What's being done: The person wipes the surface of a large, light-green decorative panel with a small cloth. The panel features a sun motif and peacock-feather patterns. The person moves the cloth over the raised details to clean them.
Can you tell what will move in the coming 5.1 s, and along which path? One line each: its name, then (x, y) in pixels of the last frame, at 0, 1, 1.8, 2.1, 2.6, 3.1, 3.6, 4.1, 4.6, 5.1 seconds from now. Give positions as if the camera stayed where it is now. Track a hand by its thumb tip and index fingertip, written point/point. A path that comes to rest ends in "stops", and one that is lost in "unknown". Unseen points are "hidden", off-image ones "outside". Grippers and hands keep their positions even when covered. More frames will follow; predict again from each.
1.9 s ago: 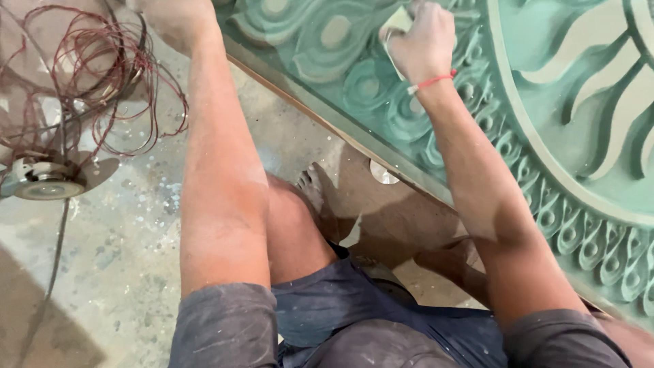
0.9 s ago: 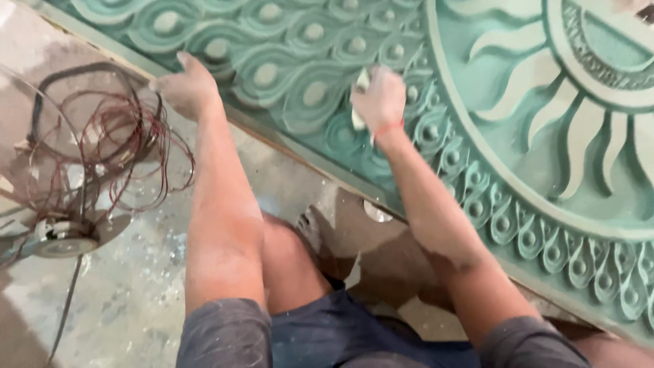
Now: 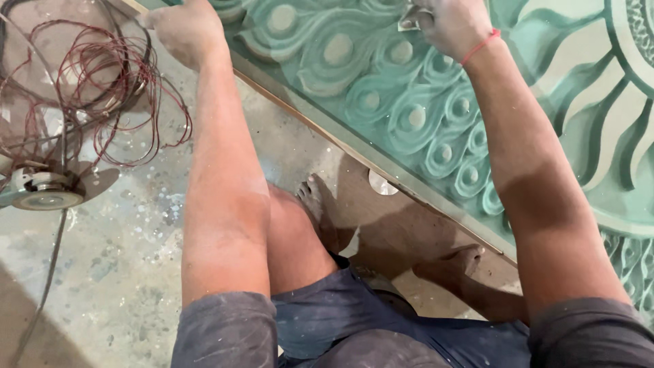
small pale folded cloth: (409, 19) (391, 27) (399, 22) (429, 26) (414, 23) (407, 21) (417, 24) (401, 31) (407, 28) (423, 34)
left hand: outside/(144, 20) outside/(151, 16) outside/(151, 15) outside/(149, 19) outside/(140, 14) outside/(149, 16) outside/(156, 15) outside/(152, 13) outside/(157, 11) outside/(162, 16)
right hand: (421, 15)/(411, 18) (399, 38)/(394, 26) (412, 21)/(409, 17) (439, 24)/(434, 27) (413, 21)/(413, 14) (408, 19)/(403, 18) (437, 25)/(423, 24) (416, 29)/(408, 27) (416, 27)/(410, 25) (435, 36)/(428, 24)

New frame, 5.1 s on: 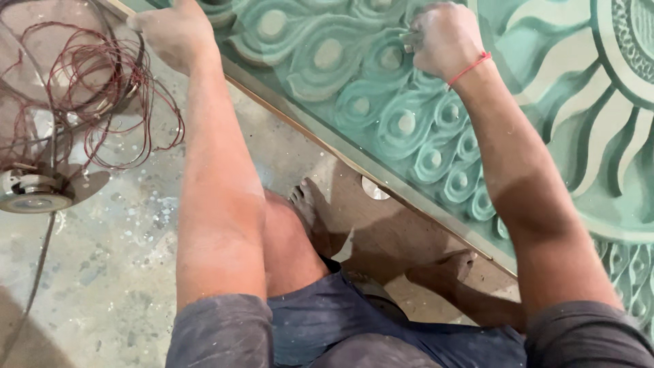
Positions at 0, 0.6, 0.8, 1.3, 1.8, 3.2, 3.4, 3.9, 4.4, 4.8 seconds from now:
small pale folded cloth: (411, 41) (413, 58) (407, 66) (376, 73) (368, 65) (395, 43) (395, 53) (392, 46) (392, 56) (437, 25)
left hand: outside/(149, 21) outside/(141, 17) outside/(145, 20) outside/(138, 19) outside/(142, 24) outside/(148, 19) (176, 4)/(159, 27) outside/(152, 20) outside/(140, 25) outside/(157, 7)
right hand: (423, 43)/(415, 31) (423, 70)/(414, 63) (418, 76)/(408, 71) (386, 83)/(375, 75) (379, 73)/(368, 67) (386, 51)/(398, 46) (391, 58)/(404, 41) (391, 56)/(402, 42) (386, 63)/(401, 43) (438, 25)/(431, 12)

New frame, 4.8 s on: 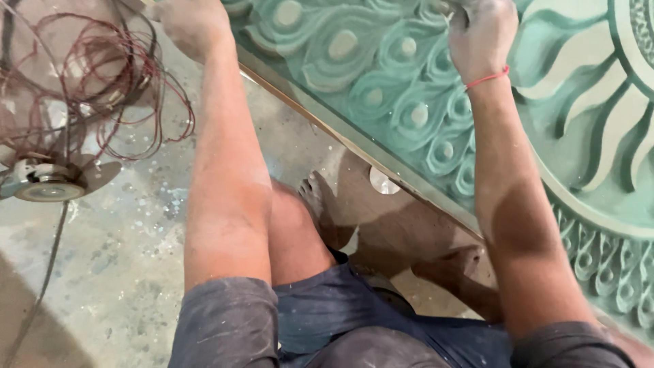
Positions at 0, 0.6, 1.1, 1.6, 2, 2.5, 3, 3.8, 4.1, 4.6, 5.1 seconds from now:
small pale folded cloth: (452, 14) (411, 38) (402, 50) (393, 62) (425, 54) (432, 47) (428, 52) (427, 38) (410, 38) (414, 38) (419, 34)
left hand: outside outside/(158, 9) outside/(155, 8) outside/(159, 5) outside/(159, 10) outside/(159, 8) outside/(156, 9) outside/(158, 7) outside/(153, 8) outside/(148, 7) outside/(156, 8)
right hand: (453, 14)/(446, 1) (421, 47)/(414, 45) (397, 64)/(394, 59) (404, 68)/(392, 62) (436, 57)/(433, 57) (444, 52)/(434, 49) (447, 50)/(436, 53) (445, 50)/(430, 41) (420, 45)/(414, 41) (414, 43)/(419, 43) (472, 30)/(473, 33)

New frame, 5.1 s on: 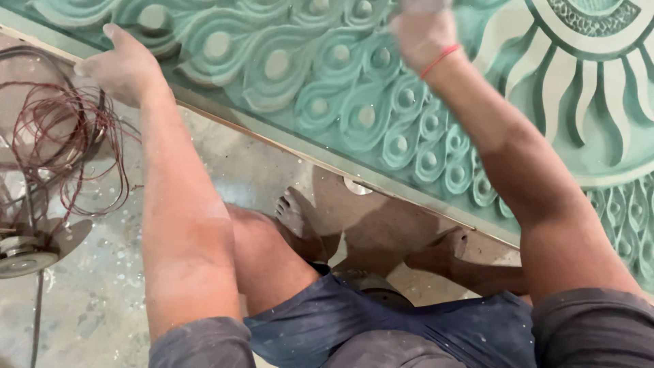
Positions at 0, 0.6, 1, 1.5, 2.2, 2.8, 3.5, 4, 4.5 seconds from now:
small pale folded cloth: (352, 37) (357, 32) (387, 16) (400, 16) (367, 30) (332, 31) (329, 31) (322, 48) hidden
right hand: (403, 24)/(405, 26) (376, 32)/(366, 32) (404, 29)/(391, 22) (416, 26)/(414, 23) (366, 26)/(360, 25) (333, 36)/(324, 33) (336, 37)/(322, 41) (335, 38)/(327, 36) (370, 20)/(369, 24)

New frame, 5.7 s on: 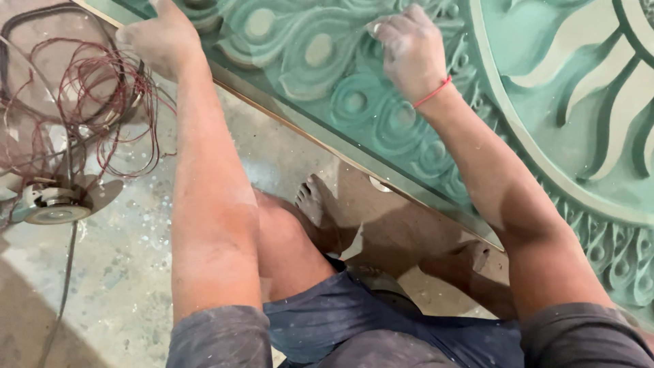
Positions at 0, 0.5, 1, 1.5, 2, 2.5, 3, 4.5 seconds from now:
small pale folded cloth: (373, 29) (358, 49) (368, 34) (360, 53) (383, 39) (387, 25) (392, 29) hidden
right hand: (392, 38)/(375, 30) (376, 55)/(364, 48) (375, 43)/(366, 36) (378, 63)/(364, 50) (393, 60)/(378, 50) (386, 56)/(368, 40) (401, 50)/(392, 30) (459, 28)/(458, 29)

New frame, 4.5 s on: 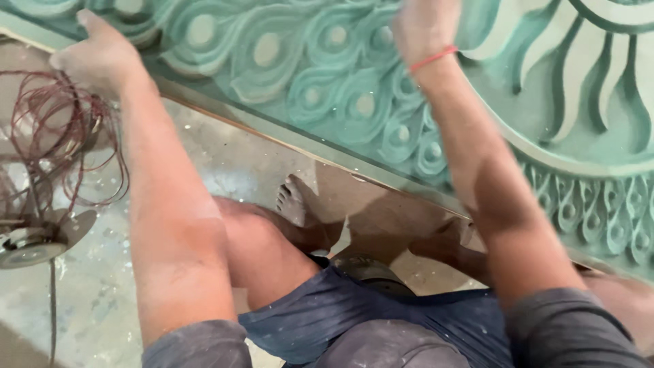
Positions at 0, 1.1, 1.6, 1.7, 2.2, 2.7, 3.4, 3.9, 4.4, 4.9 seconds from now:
small pale folded cloth: hidden (491, 16) outside outside outside (397, 1) (388, 0) (385, 8) outside (403, 4)
right hand: (408, 8)/(407, 9) (480, 9)/outside outside outside (409, 1)/outside (407, 3)/(406, 1) outside/(392, 1) (405, 7)/(393, 7) outside (417, 7)/(418, 2)

